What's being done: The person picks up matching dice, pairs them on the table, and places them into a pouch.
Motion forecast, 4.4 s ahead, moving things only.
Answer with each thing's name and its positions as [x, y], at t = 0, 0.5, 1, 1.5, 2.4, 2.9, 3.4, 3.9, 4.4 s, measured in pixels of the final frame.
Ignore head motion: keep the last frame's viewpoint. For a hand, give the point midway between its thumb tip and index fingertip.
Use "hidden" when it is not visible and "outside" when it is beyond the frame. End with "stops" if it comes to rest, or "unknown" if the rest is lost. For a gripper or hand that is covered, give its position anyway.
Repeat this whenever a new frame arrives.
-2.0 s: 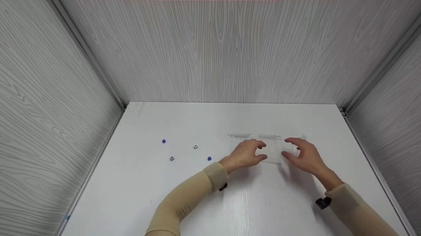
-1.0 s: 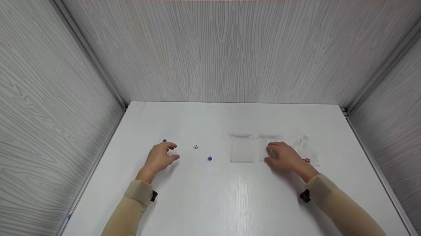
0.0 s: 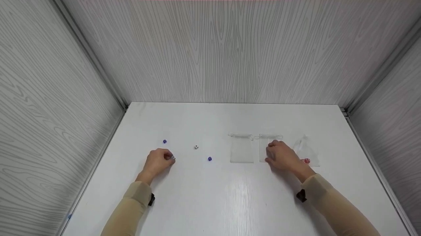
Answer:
white die with dark pips: [172, 158] [175, 158] [201, 157] [230, 169] [241, 181] stops
left hand: [171, 156] [174, 156] [200, 155] [228, 166] [238, 178] [238, 173] [217, 155] [197, 143] [194, 144]

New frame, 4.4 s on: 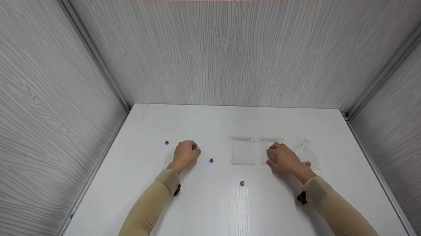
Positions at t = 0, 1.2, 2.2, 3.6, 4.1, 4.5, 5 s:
white die with dark pips: [198, 149] [215, 153] [237, 182] stops
sheer white drawstring pouch: [270, 151] [270, 151] [270, 151] [267, 153] [255, 151] [252, 151] [250, 152]
left hand: [196, 146] [214, 150] [235, 180] [236, 155] [244, 143] [243, 142] [240, 139]
right hand: [264, 154] [264, 154] [264, 153] [268, 146] [257, 146] [250, 155] [258, 142]

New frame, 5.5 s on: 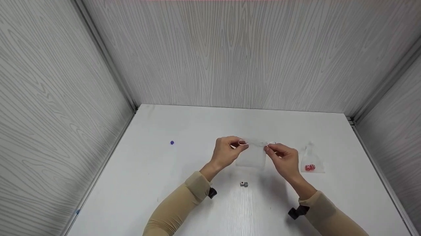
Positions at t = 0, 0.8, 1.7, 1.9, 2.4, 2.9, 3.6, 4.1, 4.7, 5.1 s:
white die with dark pips: [242, 184] [242, 184] [242, 184] [242, 184] [242, 184] [243, 183] [245, 168] [256, 155] [270, 173] [272, 173]
sheer white drawstring pouch: [255, 155] [254, 156] [255, 159] [259, 160] [263, 162] stops
left hand: [245, 142] [250, 144] [250, 153] [246, 158] [240, 179] [240, 181] [243, 166] [253, 153] [249, 151] [245, 166]
right hand: [262, 145] [254, 145] [256, 150] [260, 150] [266, 153] [267, 154] [265, 157] [263, 157] [266, 156] [269, 154]

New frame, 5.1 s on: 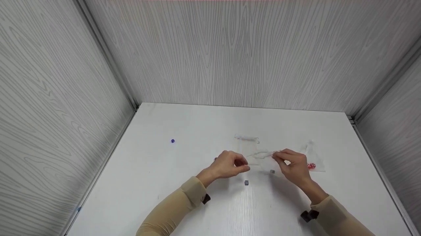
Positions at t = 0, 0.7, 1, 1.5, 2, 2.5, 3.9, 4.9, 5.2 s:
white die with dark pips: [247, 183] [248, 178] [249, 177] [250, 173] [255, 151] [268, 172] [250, 165] [266, 166] [268, 176]
white die with dark pips: [272, 172] [274, 171] [274, 171] [274, 171] [270, 172] [272, 173] [253, 165] [277, 166] [280, 178]
sheer white drawstring pouch: [264, 162] [266, 161] [266, 161] [266, 162] [264, 163] [265, 163] [259, 157] [273, 160] [276, 168]
left hand: [246, 164] [244, 179] [243, 180] [248, 172] [253, 150] [254, 147] [249, 146] [247, 145] [255, 146]
right hand: [269, 153] [271, 152] [271, 153] [271, 153] [267, 154] [268, 153] [264, 146] [301, 152] [298, 154]

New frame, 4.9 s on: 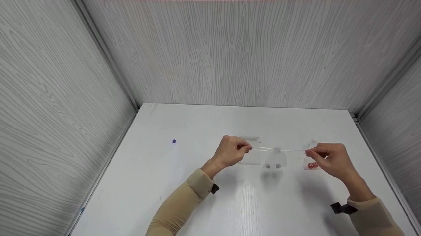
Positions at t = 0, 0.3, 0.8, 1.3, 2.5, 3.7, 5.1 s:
white die with dark pips: [268, 166] [270, 176] [271, 175] [276, 169] hidden hidden hidden
white die with dark pips: [278, 166] [281, 178] [281, 176] [281, 168] hidden hidden hidden
small blue die: [174, 141] [174, 141] [174, 141] [174, 141] [174, 141] hidden [188, 141]
sheer white drawstring pouch: [274, 159] [278, 168] [277, 164] [279, 158] [281, 152] stops
left hand: [248, 145] [256, 145] [265, 162] [266, 157] [262, 145] [176, 134] [185, 139]
right hand: [303, 151] [300, 153] [285, 161] [286, 158] [275, 140] [247, 155] [245, 155]

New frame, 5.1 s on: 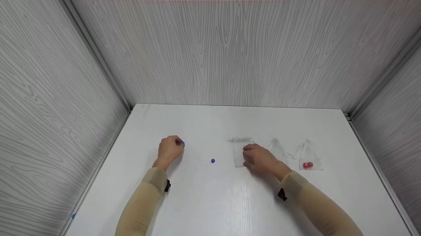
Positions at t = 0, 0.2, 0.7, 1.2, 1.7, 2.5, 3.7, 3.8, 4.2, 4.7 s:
small blue die: [182, 143] [191, 145] [215, 155] [233, 175] [235, 181] stops
small blue die: [213, 161] [213, 161] [213, 161] [213, 161] [213, 161] [213, 161] [219, 164] [222, 168] [231, 177] [233, 180]
left hand: [180, 140] [189, 142] [213, 152] [231, 173] [232, 179] [213, 157] [217, 162] [220, 164] [228, 174] [230, 177]

